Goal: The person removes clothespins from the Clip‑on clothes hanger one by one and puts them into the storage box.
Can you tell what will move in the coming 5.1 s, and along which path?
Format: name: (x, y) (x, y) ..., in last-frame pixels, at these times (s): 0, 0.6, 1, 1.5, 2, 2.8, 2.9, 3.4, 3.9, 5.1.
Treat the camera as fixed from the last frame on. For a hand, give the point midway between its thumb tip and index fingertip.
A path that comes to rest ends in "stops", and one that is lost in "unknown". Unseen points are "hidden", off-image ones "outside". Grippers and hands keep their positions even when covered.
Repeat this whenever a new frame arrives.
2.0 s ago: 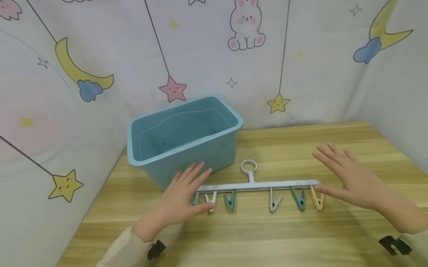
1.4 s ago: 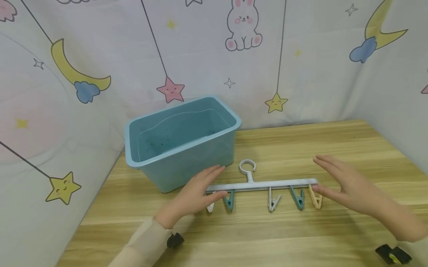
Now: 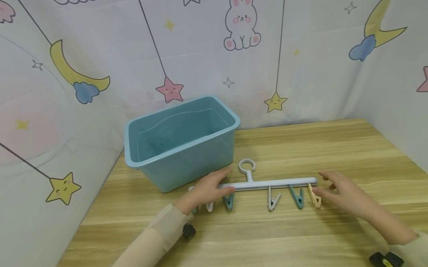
white clip-on clothes hanger: (251, 184) (251, 184) (251, 184) (250, 184) (251, 184) (251, 183) (251, 182) (250, 177) (250, 172) (243, 160)
pale yellow clothespin: (315, 198) (315, 198) (315, 197) (315, 198) (315, 198) (318, 196) (318, 195) (321, 188) (326, 179) (329, 168)
dark teal clothespin: (298, 199) (298, 199) (298, 199) (298, 199) (298, 199) (299, 198) (299, 198) (297, 189) (293, 180) (293, 167)
left hand: (230, 178) (234, 180) (236, 185) (237, 186) (237, 186) (238, 184) (237, 185) (236, 180) (235, 176) (225, 164)
right hand: (309, 180) (311, 184) (308, 187) (306, 191) (305, 193) (307, 192) (307, 192) (310, 183) (316, 173) (319, 163)

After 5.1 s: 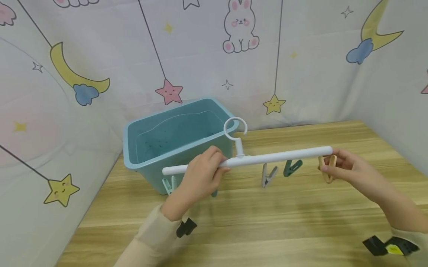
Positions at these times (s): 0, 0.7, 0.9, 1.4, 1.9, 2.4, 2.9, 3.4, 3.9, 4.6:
white clip-on clothes hanger: (241, 161) (232, 156) (231, 155) (226, 155) (224, 157) stops
pale yellow clothespin: (327, 169) (317, 154) (315, 153) (308, 151) (306, 152) (305, 151) (307, 151) (307, 152) (310, 152) (313, 149)
dark teal clothespin: (292, 168) (286, 159) (284, 158) (279, 156) (276, 159) stops
left hand: (224, 165) (216, 161) (216, 160) (213, 160) (211, 163) (211, 163) (212, 164) stops
right hand: (318, 165) (308, 154) (306, 153) (299, 150) (295, 151) (293, 152) (296, 152) (292, 150) (291, 148) (295, 144)

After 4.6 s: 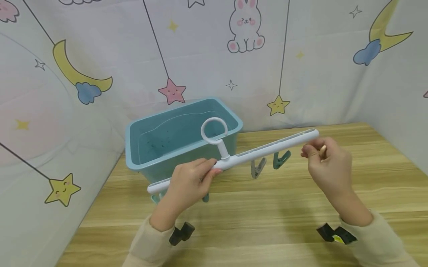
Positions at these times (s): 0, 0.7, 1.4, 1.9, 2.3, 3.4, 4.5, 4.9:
white clip-on clothes hanger: (227, 162) (231, 162) (221, 156) (204, 150) (205, 152) (202, 156) stops
pale yellow clothespin: (320, 152) (316, 149) (311, 143) (298, 125) (274, 110) (233, 109) (229, 121) (226, 124)
dark teal clothespin: (280, 159) (282, 158) (275, 150) (259, 142) (260, 147) (259, 153) (260, 155) (260, 157)
left hand: (217, 168) (220, 168) (210, 163) (193, 158) (193, 160) (190, 164) stops
right hand: (301, 146) (303, 141) (296, 138) (282, 126) (262, 113) (222, 108) (220, 122) (220, 123)

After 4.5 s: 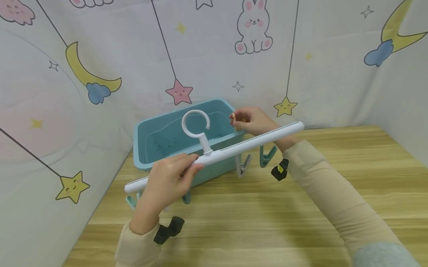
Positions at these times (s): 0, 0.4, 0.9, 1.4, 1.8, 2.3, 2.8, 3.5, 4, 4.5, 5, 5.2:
right hand: (227, 123) (226, 124) (229, 123) (242, 117) (254, 123) (264, 133) (267, 140) (262, 145) (256, 147) (255, 151) stops

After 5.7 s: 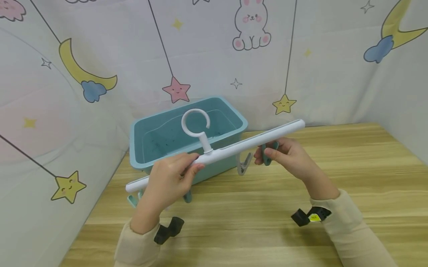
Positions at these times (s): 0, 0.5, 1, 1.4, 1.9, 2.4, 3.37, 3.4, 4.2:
white clip-on clothes hanger: (211, 156) (209, 156) (209, 156) (209, 155) (209, 155) (211, 156) (204, 151) (204, 151) (199, 149)
dark teal clothespin: (268, 154) (269, 152) (271, 152) (272, 149) (274, 146) (275, 146) (272, 140) (272, 140) (266, 133)
left hand: (199, 162) (199, 162) (199, 162) (198, 162) (199, 162) (199, 164) (194, 159) (194, 159) (189, 158)
right hand: (256, 152) (256, 150) (257, 149) (258, 148) (261, 145) (264, 143) (259, 137) (258, 137) (252, 132)

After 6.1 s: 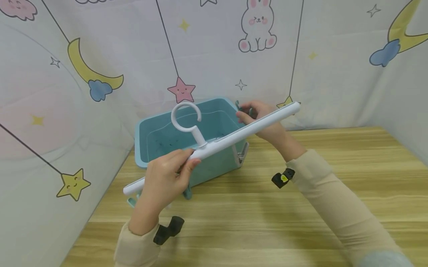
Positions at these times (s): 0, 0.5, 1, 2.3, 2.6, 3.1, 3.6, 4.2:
dark teal clothespin: (247, 111) (242, 112) (240, 117) hidden hidden hidden hidden hidden
right hand: (233, 113) (229, 114) (228, 117) (226, 123) (228, 122) (240, 129) (249, 137) (242, 147)

